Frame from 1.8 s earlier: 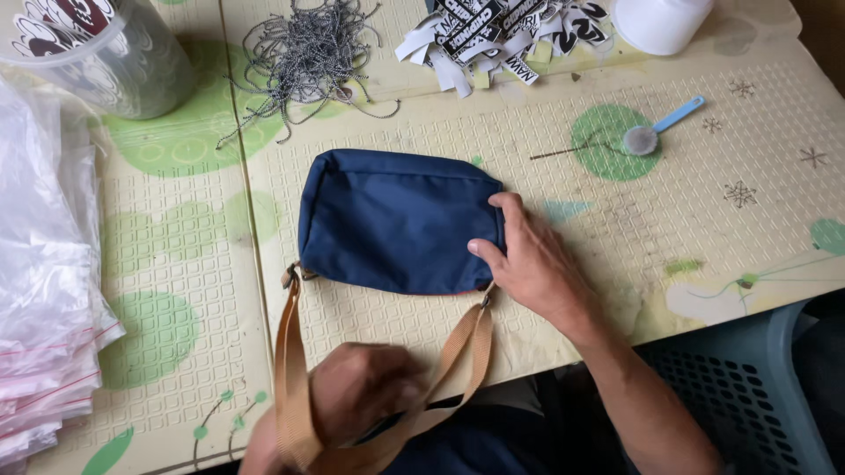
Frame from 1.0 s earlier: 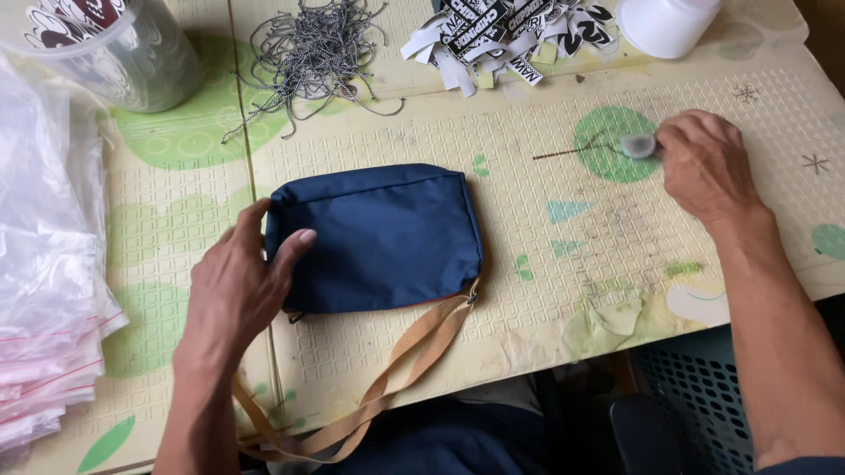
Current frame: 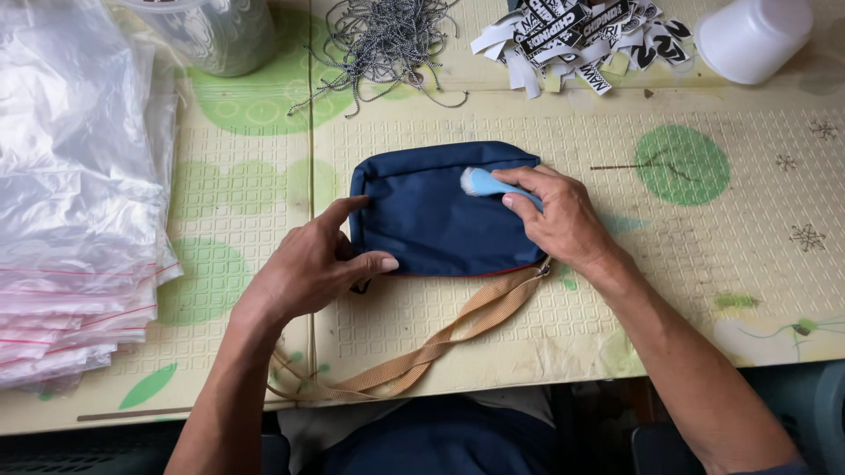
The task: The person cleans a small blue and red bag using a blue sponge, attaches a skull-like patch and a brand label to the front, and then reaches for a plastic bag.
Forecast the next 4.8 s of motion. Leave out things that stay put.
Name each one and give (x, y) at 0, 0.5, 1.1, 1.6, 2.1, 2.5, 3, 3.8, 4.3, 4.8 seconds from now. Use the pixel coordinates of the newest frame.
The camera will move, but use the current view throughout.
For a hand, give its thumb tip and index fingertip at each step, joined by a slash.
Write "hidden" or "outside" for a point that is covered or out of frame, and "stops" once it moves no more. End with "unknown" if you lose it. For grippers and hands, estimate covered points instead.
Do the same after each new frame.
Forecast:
small light blue brush: (496, 186) (407, 171) (434, 298) (458, 158) (481, 283) (489, 236) (527, 201) (572, 298) (484, 260) (420, 171)
left hand: (400, 265)/(362, 205) (364, 172)/(364, 166) (361, 171)/(376, 159) (385, 171)/(379, 158) (394, 187)/(387, 160) (419, 208)/(386, 159) (419, 212)/(385, 159) (420, 206)/(386, 156) (373, 174)/(384, 157) (364, 169)/(364, 154)
right hand: (505, 192)/(491, 172) (423, 173)/(398, 159) (449, 285)/(417, 287) (472, 170)/(448, 151) (496, 282)/(465, 280) (514, 242)/(485, 236) (540, 214)/(519, 210) (585, 298)/(548, 300) (506, 271)/(482, 271) (430, 183)/(416, 175)

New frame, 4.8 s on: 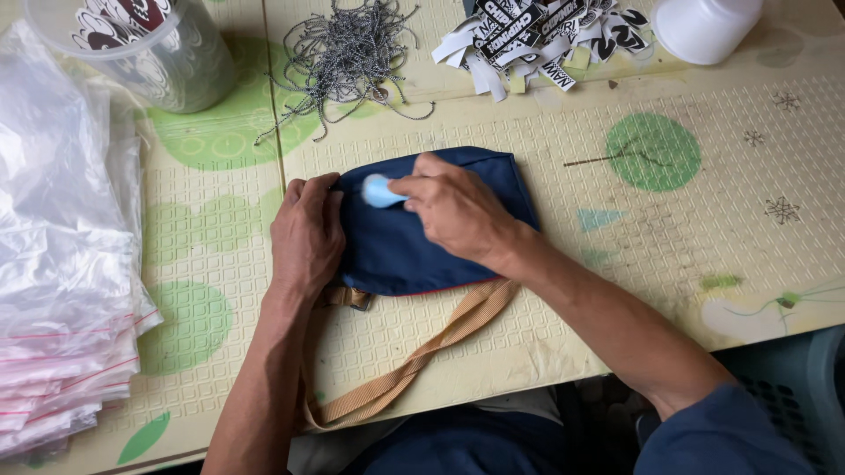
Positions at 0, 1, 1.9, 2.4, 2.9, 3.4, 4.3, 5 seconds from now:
small light blue brush: (389, 193) (497, 201) (494, 200) (494, 200) (347, 234) (520, 165) (549, 201) (585, 262)
left hand: (336, 193)/(335, 178) (367, 279)/(352, 243) (335, 294)/(334, 286) (336, 299)/(322, 340) (364, 264)/(323, 256) (357, 266)/(349, 245) (370, 265)/(343, 246) (417, 313)/(400, 236)
right hand: (404, 201)/(389, 194) (515, 211)/(496, 194) (515, 215)/(500, 190) (515, 215)/(500, 191) (366, 243)/(337, 229) (537, 185)/(524, 179) (574, 218)/(559, 186) (610, 286)/(589, 256)

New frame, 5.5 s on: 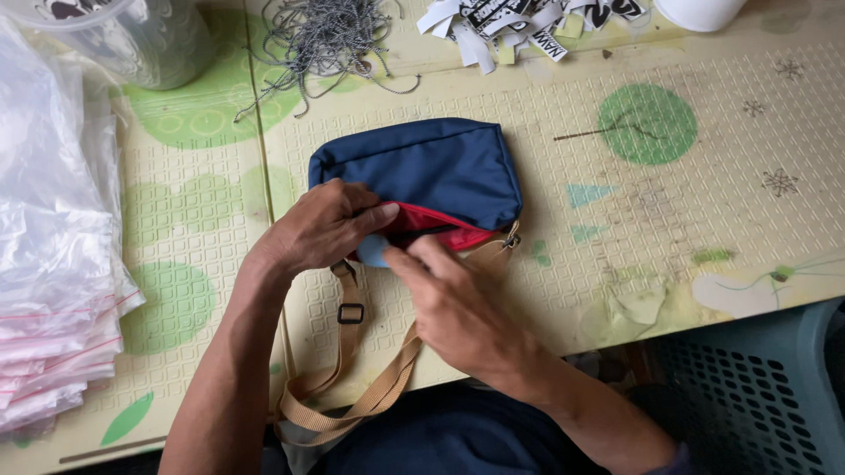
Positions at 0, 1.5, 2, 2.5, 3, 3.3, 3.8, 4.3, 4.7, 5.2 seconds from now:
navy and red bag with tan strap: (416, 185) (416, 213) (415, 223) (408, 215) (408, 207) stops
small light blue brush: (379, 253) (542, 193) (335, 185) (346, 190) (461, 153) (515, 145) (469, 277) (412, 170) (400, 142) (353, 236)
left hand: (398, 209)/(364, 236) (352, 242)/(322, 223) (366, 276)/(318, 250) (363, 270)/(315, 251) (368, 268)/(329, 243) (383, 275)/(329, 239) (386, 275)/(327, 240) (388, 277)/(327, 240) (387, 280)/(324, 237) (386, 281)/(320, 241)
right hand: (412, 282)/(380, 253) (550, 211)/(545, 196) (351, 193)/(339, 184) (359, 196)/(371, 204) (474, 156)/(485, 173) (538, 159)/(520, 153) (492, 274)/(466, 277) (435, 184)/(415, 173) (411, 156)/(392, 134) (367, 233)/(345, 231)

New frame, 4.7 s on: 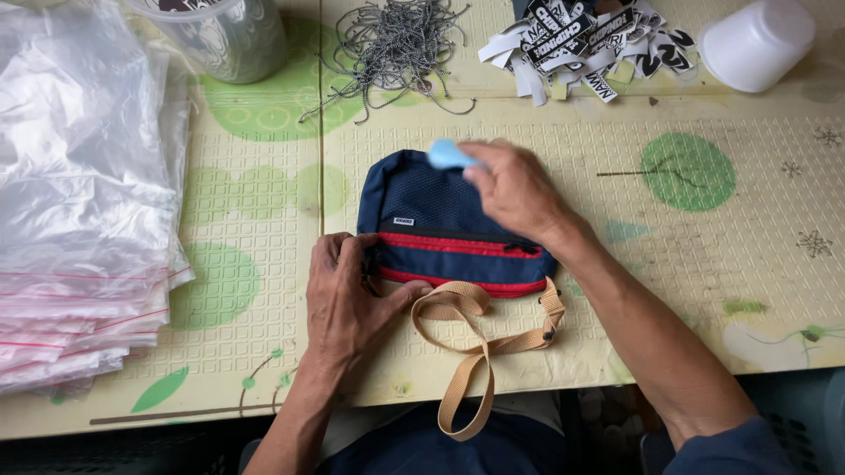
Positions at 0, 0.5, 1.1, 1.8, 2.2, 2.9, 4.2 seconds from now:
navy and red bag with tan strap: (456, 224) (454, 219) (456, 222) (460, 220) (466, 208) (460, 220) (462, 218)
small light blue brush: (457, 157) (403, 241) (430, 248) (542, 265) (513, 237) (518, 230) (577, 285)
left hand: (428, 287)/(374, 238) (427, 287)/(369, 241) (420, 292)/(372, 236) (410, 262)/(380, 237) (469, 316)/(445, 246) (405, 353)/(355, 382) (408, 264)/(409, 259)
right hand: (465, 171)/(450, 149) (417, 240)/(395, 235) (452, 250)/(427, 233) (556, 293)/(545, 250) (519, 261)/(513, 227) (528, 260)/(528, 217) (602, 315)/(586, 284)

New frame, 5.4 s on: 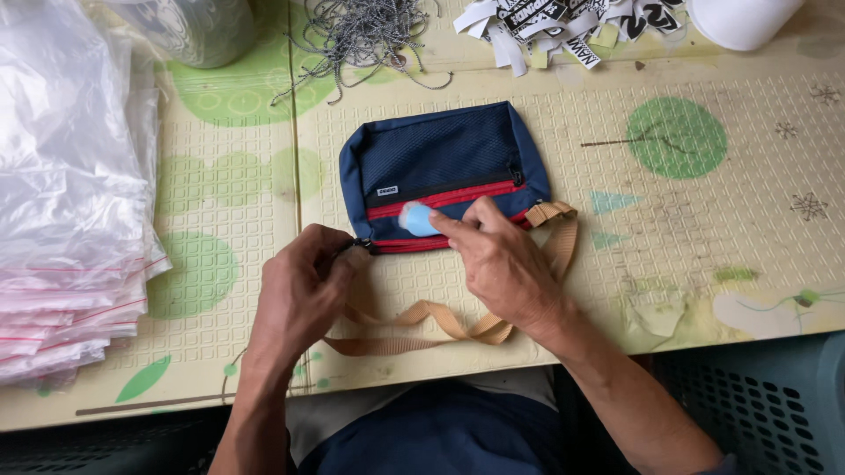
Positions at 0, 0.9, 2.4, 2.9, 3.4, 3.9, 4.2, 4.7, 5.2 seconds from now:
navy and red bag with tan strap: (444, 178) (450, 173) (449, 150) (450, 165) (449, 169) (449, 162) (450, 158) (423, 160) (426, 162)
small light blue brush: (426, 222) (390, 262) (403, 208) (394, 198) (410, 208) (401, 247) (416, 267) (574, 215) (530, 280)
left hand: (351, 259)/(354, 245) (354, 262)/(370, 235) (403, 228)/(399, 227) (391, 229)/(396, 224) (399, 233)/(391, 230) (369, 245)/(384, 217) (370, 222)/(372, 223) (481, 238)/(472, 227) (496, 242)/(495, 236)
right hand: (452, 236)/(431, 216) (416, 277)/(392, 247) (452, 220)/(410, 193) (430, 209)/(398, 183) (455, 213)/(408, 198) (427, 259)/(401, 234) (441, 282)/(412, 251) (539, 239)/(558, 231) (515, 291)/(519, 279)

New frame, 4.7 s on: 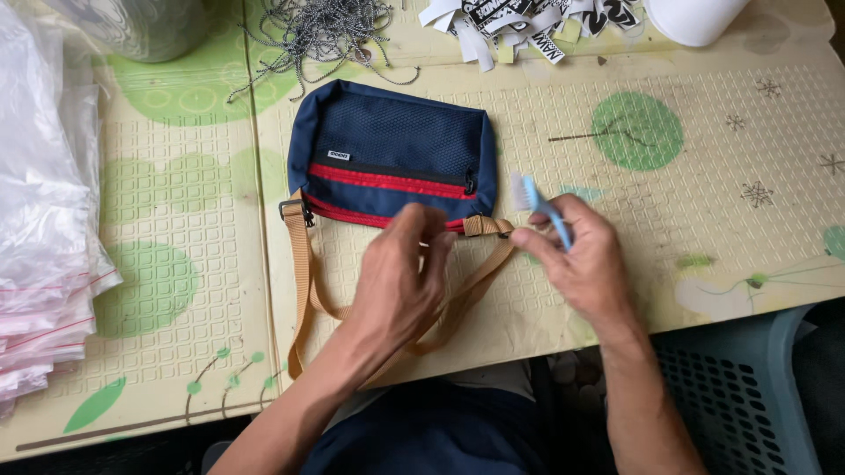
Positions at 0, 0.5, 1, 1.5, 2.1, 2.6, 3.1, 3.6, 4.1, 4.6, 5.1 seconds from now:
small light blue brush: (544, 208) (503, 276) (519, 214) (504, 225) (456, 275) (460, 280) (424, 328) (516, 207) (516, 213) (507, 232) (509, 233)
left hand: (453, 235)/(443, 225) (469, 238)/(467, 231) (457, 236)/(463, 228) (461, 234)/(460, 230) (420, 218)/(453, 215) (446, 236)/(458, 213) (443, 233)/(454, 217) (469, 234)/(459, 226) (475, 258)/(439, 236) (459, 252)/(473, 232) (454, 228)/(454, 229)
right hand: (511, 234)/(529, 224) (489, 287)/(492, 276) (537, 227)/(516, 200) (518, 246)/(507, 216) (475, 290)/(451, 260) (477, 298)/(456, 263) (438, 341)/(414, 313) (531, 229)/(520, 193) (532, 237)/(521, 199) (479, 267)/(513, 217) (506, 254)/(516, 230)

